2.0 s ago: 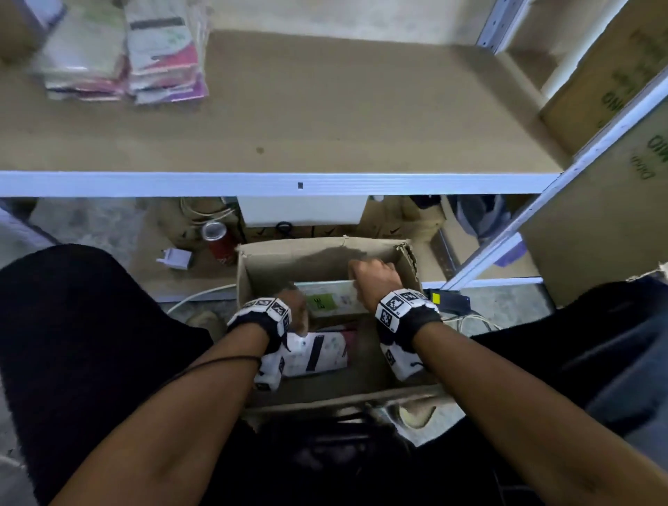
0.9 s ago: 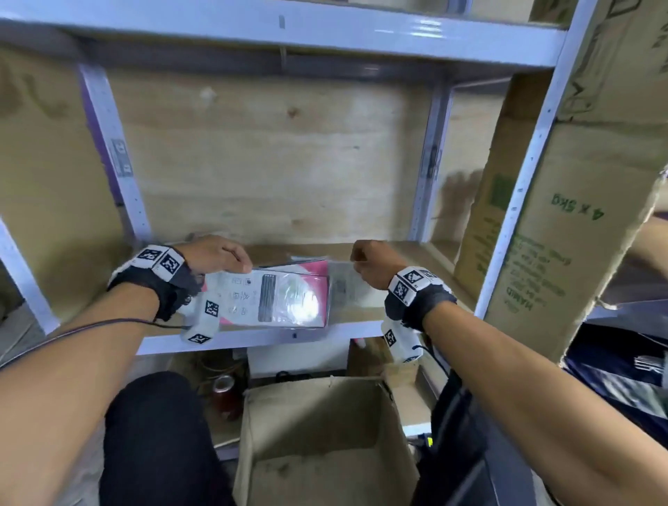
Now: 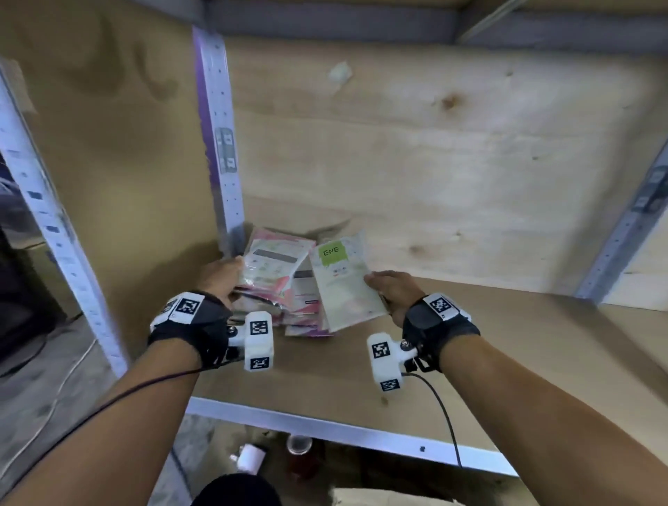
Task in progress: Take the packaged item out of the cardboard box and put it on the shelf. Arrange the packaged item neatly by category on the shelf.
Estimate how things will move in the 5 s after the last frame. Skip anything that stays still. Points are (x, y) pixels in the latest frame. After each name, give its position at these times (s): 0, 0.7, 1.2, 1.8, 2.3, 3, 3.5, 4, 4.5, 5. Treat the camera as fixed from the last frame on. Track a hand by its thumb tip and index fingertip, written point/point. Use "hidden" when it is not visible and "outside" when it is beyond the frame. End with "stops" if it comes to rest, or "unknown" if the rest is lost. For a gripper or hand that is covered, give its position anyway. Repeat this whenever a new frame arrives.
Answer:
green packet with pink foot socks: (345, 282) (307, 279) (334, 295) (441, 330) (472, 305) (458, 335) (444, 342) (484, 320) (487, 342) (502, 341)
white and pink stocking packet: (271, 263) (265, 270) (272, 269) (259, 270) stops
left hand: (246, 260)/(249, 265) (254, 272)/(250, 287) (267, 264)/(251, 261) (433, 293)/(402, 293) (449, 276)/(446, 279) (431, 287)/(428, 289) (407, 274)/(399, 290) (475, 340)/(473, 336) (474, 348)/(462, 341) (496, 333)/(480, 329)
right hand: (366, 283)/(365, 283) (307, 280)/(327, 281) (338, 303)/(356, 296) (460, 337)/(466, 331) (500, 351)/(499, 328) (497, 341)/(488, 334) (490, 358)/(482, 354) (510, 336)/(516, 337) (518, 354)/(521, 352) (538, 348)/(534, 348)

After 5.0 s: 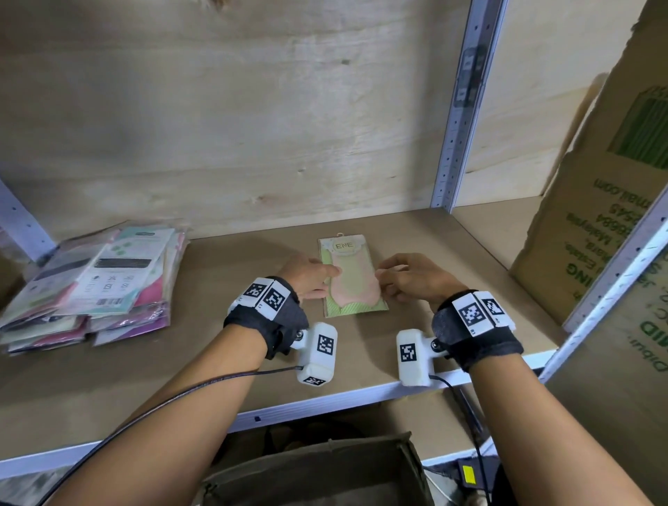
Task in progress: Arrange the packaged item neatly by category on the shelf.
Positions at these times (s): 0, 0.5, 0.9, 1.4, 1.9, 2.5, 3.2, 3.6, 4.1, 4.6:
green packet with pink foot socks: (352, 274) (388, 262) (414, 249) (418, 246) stops
blue fishnet stocking packet: (118, 269) (118, 269) (118, 269) (118, 269) (118, 269) (118, 269) (199, 275) (246, 244) (300, 271) (314, 289)
left hand: (340, 269)/(331, 268) (374, 258)/(367, 256) (401, 246)/(396, 243) (402, 236)/(393, 236) (247, 239)/(253, 240) (68, 252)/(74, 250) (146, 258)/(147, 254) (217, 205)/(226, 227) (273, 243)/(276, 246) (260, 228)/(259, 242)
right hand: (377, 273)/(379, 272) (409, 256)/(409, 256) (428, 243)/(428, 241) (443, 243)/(440, 239) (364, 270)/(359, 270) (135, 262)/(159, 276) (209, 275)/(223, 271) (276, 269)/(274, 258) (321, 274)/(316, 262) (340, 286)/(326, 270)

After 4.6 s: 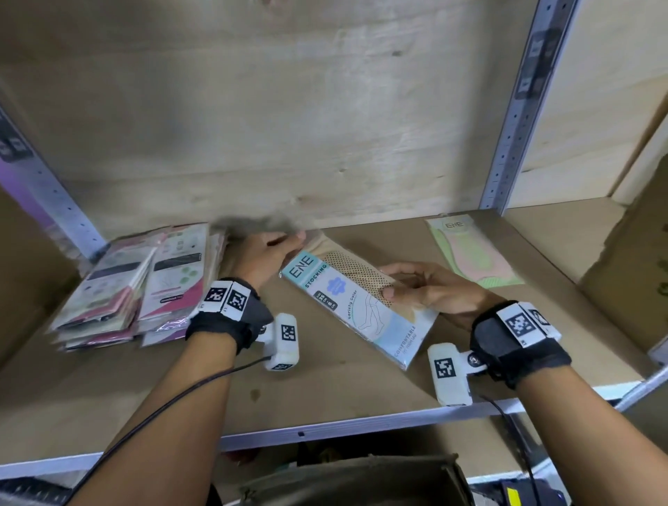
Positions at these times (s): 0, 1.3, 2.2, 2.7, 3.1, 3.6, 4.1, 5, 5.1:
blue fishnet stocking packet: (357, 297) (355, 267) (376, 279) (404, 264) (412, 263) (387, 253) stops
pink packet of beige stockings: (174, 269) (174, 269) (174, 269) (174, 269) (174, 269) (174, 269) (174, 269) (183, 277) (193, 270)
left hand: (302, 232)/(300, 246) (345, 289)/(343, 283) (363, 294)/(357, 290) (391, 279)/(384, 274) (396, 277)/(387, 272) (379, 262)/(360, 254) (224, 244)/(224, 240) (144, 290)/(146, 273) (175, 303)/(180, 266)
right hand: (387, 296)/(371, 279) (375, 275)/(383, 260) (395, 286)/(397, 272) (417, 269)/(420, 260) (425, 267)/(430, 257) (436, 259)/(437, 249) (322, 264)/(316, 261) (215, 290)/(220, 283) (227, 271)/(228, 268)

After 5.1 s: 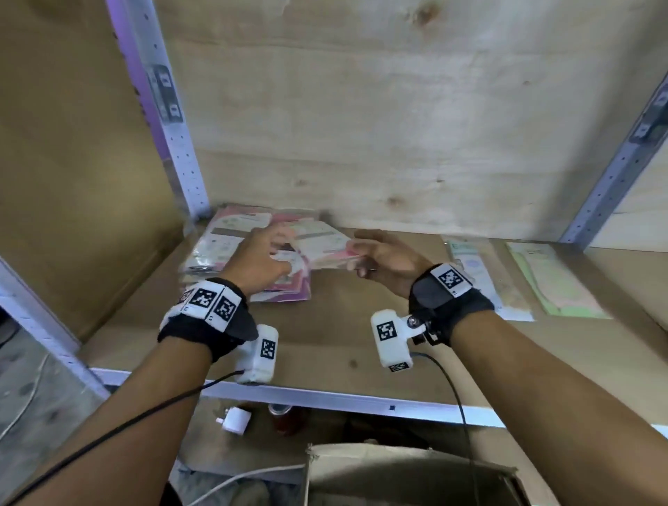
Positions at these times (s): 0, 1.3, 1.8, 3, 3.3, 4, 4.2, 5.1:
pink packet of beige stockings: (316, 243) (449, 305) (455, 299) (437, 262) (434, 274) (427, 279) (433, 277) (420, 276)
left hand: (290, 269)/(297, 238) (390, 235)/(378, 258) (388, 231)/(377, 258) (421, 268)/(412, 278) (414, 294)/(410, 289) (408, 299)/(395, 292) (410, 296)/(399, 288) (368, 256)/(356, 252)
right hand: (347, 250)/(348, 247) (473, 309)/(457, 297) (482, 301)/(476, 299) (460, 275)/(463, 271) (443, 291)/(451, 289) (439, 302)/(446, 295) (441, 299)/(447, 292) (439, 277)/(438, 276)

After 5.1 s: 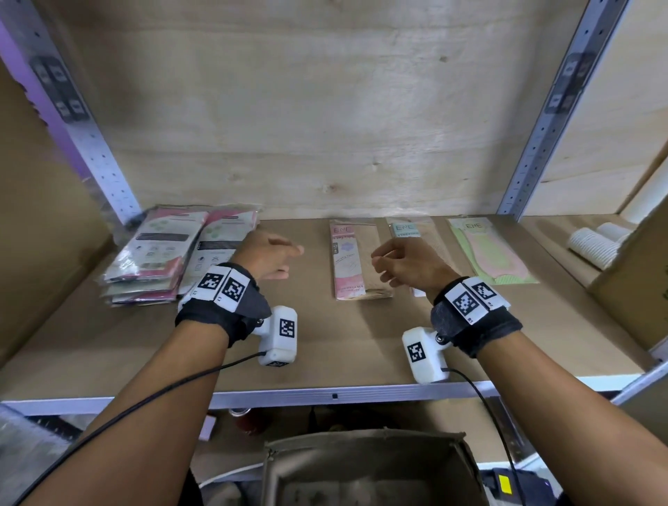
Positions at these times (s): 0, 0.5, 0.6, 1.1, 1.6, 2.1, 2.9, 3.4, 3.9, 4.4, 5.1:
pink packet of black stockings: (221, 242) (221, 242) (221, 242) (240, 260) (302, 233) (359, 261) (362, 282) (362, 273) (353, 247) (317, 248) (288, 259)
left hand: (303, 246)/(293, 244) (197, 232)/(198, 229) (187, 234)/(190, 231) (197, 235)/(197, 233) (269, 195)/(271, 220) (333, 233)/(333, 237) (299, 213)/(305, 239) (268, 208)/(293, 234) (346, 276)/(346, 269) (295, 273)/(291, 267) (258, 282)/(254, 278)
right hand: (375, 261)/(375, 259) (254, 250)/(263, 255) (229, 251)/(241, 257) (249, 273)/(255, 266) (331, 256)/(321, 241) (397, 269)/(394, 263) (407, 287)/(392, 269) (405, 284)/(395, 269) (371, 270)/(386, 258) (332, 274)/(342, 266) (298, 286)/(312, 276)

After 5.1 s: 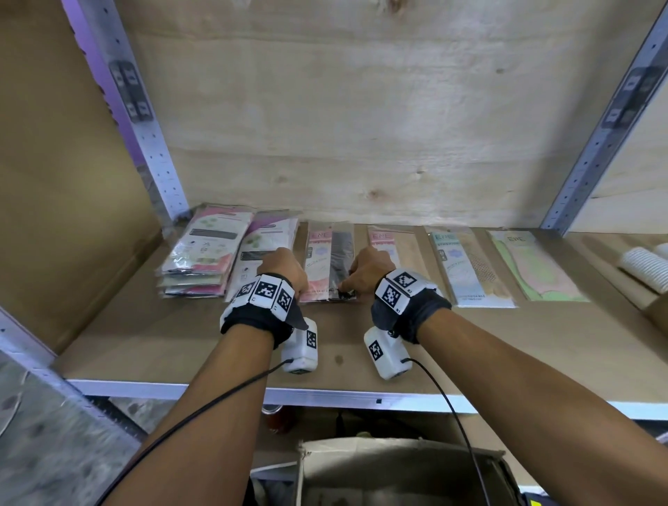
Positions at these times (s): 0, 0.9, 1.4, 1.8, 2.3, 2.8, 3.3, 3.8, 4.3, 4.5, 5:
pink packet of black stockings: (329, 262) (332, 283) stops
purple packet of beige stockings: (261, 246) (261, 246) (275, 252) (306, 238) (386, 275) (411, 295) (418, 302) (417, 305) (420, 304) (420, 304) (429, 282)
left hand: (302, 283)/(297, 279) (227, 250)/(240, 255) (244, 224)/(237, 237) (280, 201)/(286, 219) (360, 233)/(362, 239) (349, 226)/(355, 239) (354, 231)/(343, 261) (347, 240)/(335, 265) (351, 238)/(342, 267) (354, 236)/(343, 265) (335, 213)/(357, 236)
right hand: (341, 289)/(353, 280) (264, 273)/(278, 263) (295, 257)/(291, 247) (339, 268)/(319, 245) (414, 278)/(408, 273) (447, 300)/(436, 286) (455, 307)/(440, 293) (456, 306)/(441, 292) (457, 305)/(444, 293) (457, 305)/(443, 293) (461, 285)/(453, 275)

